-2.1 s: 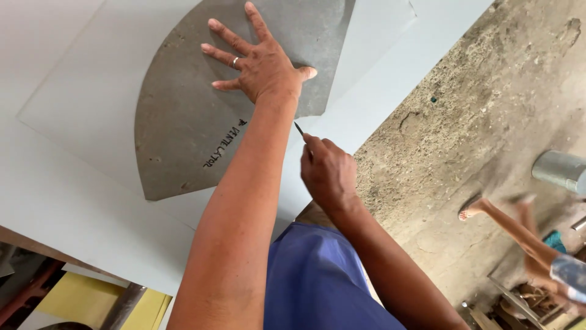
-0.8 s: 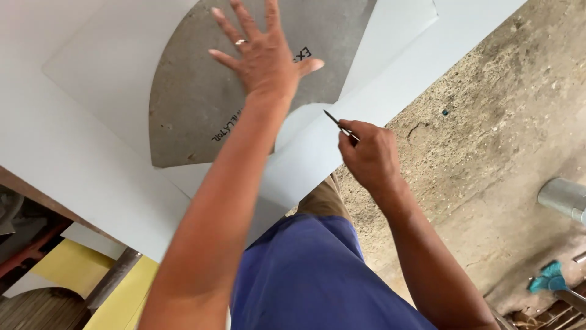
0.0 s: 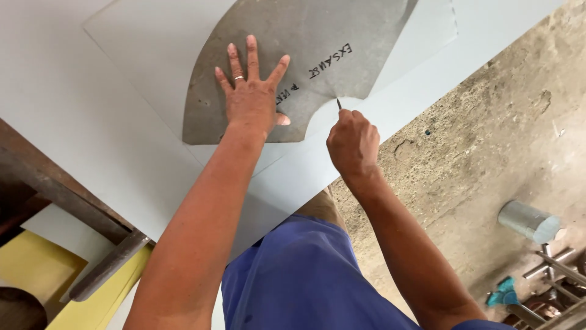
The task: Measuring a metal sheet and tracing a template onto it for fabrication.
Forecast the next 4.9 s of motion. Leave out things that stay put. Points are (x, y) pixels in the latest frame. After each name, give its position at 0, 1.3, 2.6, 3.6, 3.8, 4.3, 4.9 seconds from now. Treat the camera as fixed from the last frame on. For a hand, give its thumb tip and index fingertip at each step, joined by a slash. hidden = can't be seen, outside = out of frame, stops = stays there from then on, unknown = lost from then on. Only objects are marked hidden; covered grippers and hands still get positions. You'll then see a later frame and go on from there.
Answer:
fan-shaped metal template: (300, 41) (300, 41) (300, 41) (300, 41) (300, 41) (295, 46) outside
thin dark metal scriber: (340, 108) (194, 163) (217, 148) (299, 142) (318, 141) (393, 40) outside
left hand: (284, 125)/(287, 55) (252, 118)/(268, 40) (275, 119)/(267, 35) (280, 121)/(266, 37) (281, 121)/(267, 38) (290, 118)/(259, 48) outside
right hand: (343, 123)/(344, 121) (195, 161)/(200, 178) (222, 145)/(232, 155) (302, 139)/(312, 142) (322, 137)/(332, 141) (387, 52)/(393, 72) outside

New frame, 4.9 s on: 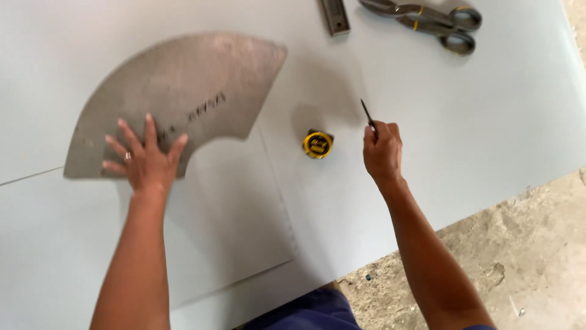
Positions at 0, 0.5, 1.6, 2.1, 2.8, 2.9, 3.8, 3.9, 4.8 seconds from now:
fan-shaped metal template: (179, 96) (221, 2) stops
thin dark metal scriber: (369, 117) (358, 110) (260, 131) (236, 241) (373, 182) (350, 179) (146, 176) (136, 136) (89, 89)
rectangular gray metal sheet: (146, 229) (160, 227) (154, 212) (96, 189) stops
yellow and black tape measure: (318, 144) (318, 144) (318, 144) (318, 144) (321, 155) (314, 175) (100, 225) (76, 205) outside
left hand: (187, 140)/(149, 117) (260, 194)/(234, 175) (133, 289)/(138, 283) (47, 245)/(19, 250) (333, 160)/(319, 148) (322, 169)/(312, 163) (117, 230)/(121, 214) (102, 206)/(109, 196) (25, 122)/outside
right hand: (372, 128)/(374, 128) (348, 124)/(363, 113) (254, 155)/(272, 139) (231, 249)/(240, 231) (353, 193)/(351, 185) (337, 196)/(334, 183) (142, 205)/(159, 196) (135, 165)/(150, 160) (87, 94)/(91, 89)

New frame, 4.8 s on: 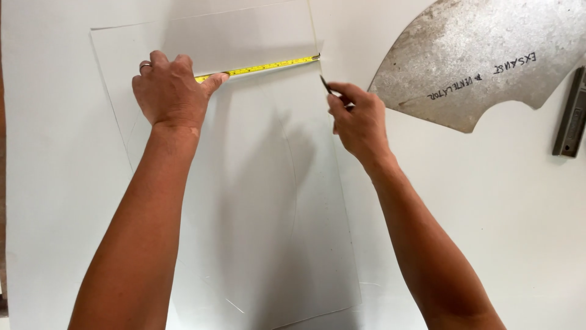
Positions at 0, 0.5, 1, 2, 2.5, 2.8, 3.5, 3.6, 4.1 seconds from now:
thin dark metal scriber: (331, 91) (289, 82) (286, 79) (286, 79) (299, 100) (343, 278) (336, 290) (332, 282) (332, 281)
yellow and black tape measure: (188, 82) (187, 85) (186, 86) (187, 84) (184, 89) (228, 243) (245, 308) stops
left hand: (227, 81)/(185, 84) (226, 83)/(186, 86) (226, 83)/(186, 85) (226, 82)/(188, 87) (228, 83)/(191, 85) (264, 222)/(231, 223) (271, 274)/(237, 276) stops
right hand: (331, 97)/(327, 90) (292, 85)/(285, 74) (290, 84)/(283, 75) (292, 83)/(284, 76) (311, 108)/(303, 105) (340, 285)/(334, 268) (336, 294)/(331, 278) (333, 286)/(327, 271) (333, 287)/(328, 270)

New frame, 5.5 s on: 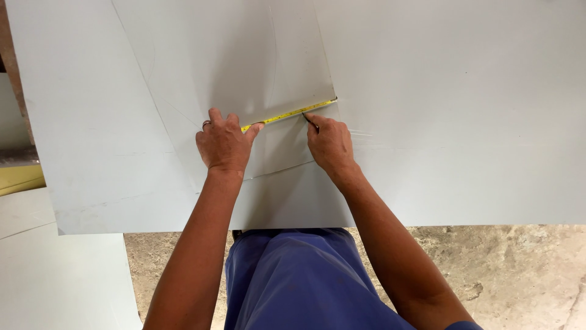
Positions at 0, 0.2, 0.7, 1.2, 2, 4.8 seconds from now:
thin dark metal scriber: (310, 122) (309, 120) (309, 121) (312, 129) (313, 120) (423, 107)
yellow and black tape measure: (235, 132) (235, 131) (237, 132) (239, 133) (237, 130) (411, 110)
left hand: (262, 126)/(233, 134) (262, 126)/(232, 133) (263, 125)/(233, 133) (263, 125)/(234, 131) (265, 124)/(234, 133) outside
right hand: (313, 124)/(307, 115) (312, 123)/(307, 116) (313, 121)/(308, 119) (314, 126)/(314, 131) (315, 122)/(312, 120) (386, 109)/(416, 117)

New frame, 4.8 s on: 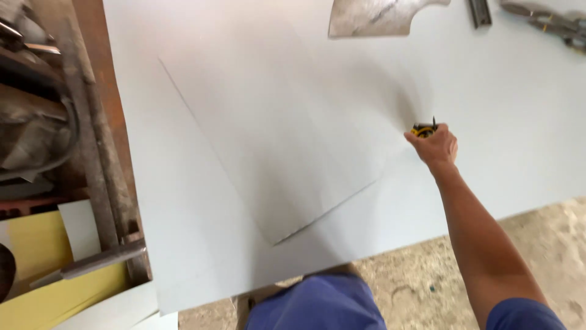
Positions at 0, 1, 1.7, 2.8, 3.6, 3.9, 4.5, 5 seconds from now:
thin dark metal scriber: (434, 125) (388, 195) (364, 200) (362, 196) stops
yellow and black tape measure: (424, 132) (438, 120) stops
left hand: (80, 316)/(111, 284) (304, 98)/(292, 81) (290, 90)/(276, 78) (293, 88)/(277, 72) (293, 89)/(276, 75) stops
right hand: (405, 135)/(432, 134) (367, 201)/(384, 193) (346, 211)/(370, 189) (343, 207)/(366, 185) stops

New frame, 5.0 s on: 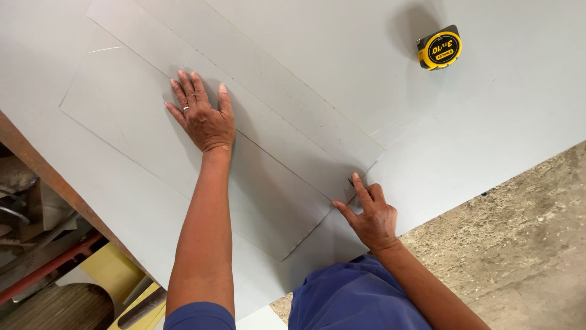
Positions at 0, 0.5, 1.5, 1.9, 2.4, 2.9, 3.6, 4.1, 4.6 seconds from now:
thin dark metal scriber: (353, 183) (353, 184) (334, 145) (157, 4) outside (170, 26) (359, 176) (380, 184) (393, 138)
long narrow gray metal strip: (233, 99) (232, 98) (228, 96) (214, 100) (210, 97) (207, 92) (245, 111) (242, 108) (237, 96)
left hand: (222, 86)/(192, 73) (222, 85)/(191, 72) (257, 129)/(187, 71) (248, 139)/(183, 75) (246, 139)/(182, 76) (248, 138)/(183, 76) (256, 136)/(195, 80) (254, 132)/(188, 76) (292, 129)/(236, 114)
right hand: (334, 205)/(355, 173) (334, 205)/(354, 173) (335, 159)/(331, 137) (165, 10)/outside outside (183, 22)/(177, 26) (373, 192)/(364, 177) (385, 194)/(382, 179) (388, 149)/(390, 151)

